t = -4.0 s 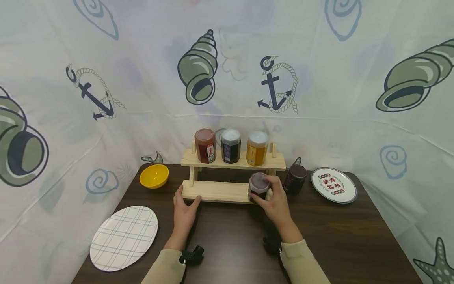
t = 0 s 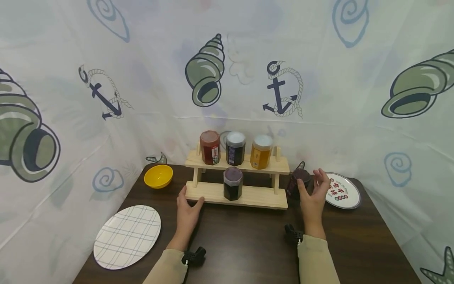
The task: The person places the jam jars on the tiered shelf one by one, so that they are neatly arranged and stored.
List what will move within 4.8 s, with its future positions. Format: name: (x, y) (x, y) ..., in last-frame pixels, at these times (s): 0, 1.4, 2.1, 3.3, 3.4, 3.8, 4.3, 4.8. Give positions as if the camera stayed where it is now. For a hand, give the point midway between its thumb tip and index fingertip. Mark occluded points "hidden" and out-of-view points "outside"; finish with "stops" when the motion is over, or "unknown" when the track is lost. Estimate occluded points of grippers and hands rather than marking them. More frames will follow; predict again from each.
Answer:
dark maroon jam jar with magenta label: (298, 184) (299, 184) (299, 183) (303, 183) (302, 183) (295, 184) (283, 186) (273, 188)
right hand: (303, 175) (296, 181) (297, 181) (301, 179) (300, 179) (293, 180) (282, 180) (270, 183)

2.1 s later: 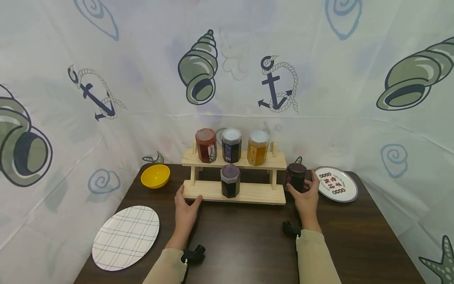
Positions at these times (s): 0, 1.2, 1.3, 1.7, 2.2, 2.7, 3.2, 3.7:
dark maroon jam jar with magenta label: (296, 178) (300, 179) (299, 179) (292, 180) (280, 182) (270, 185) (266, 184) (259, 182)
right hand: (294, 176) (298, 175) (297, 175) (290, 176) (279, 176) (267, 180) (262, 181) (254, 181)

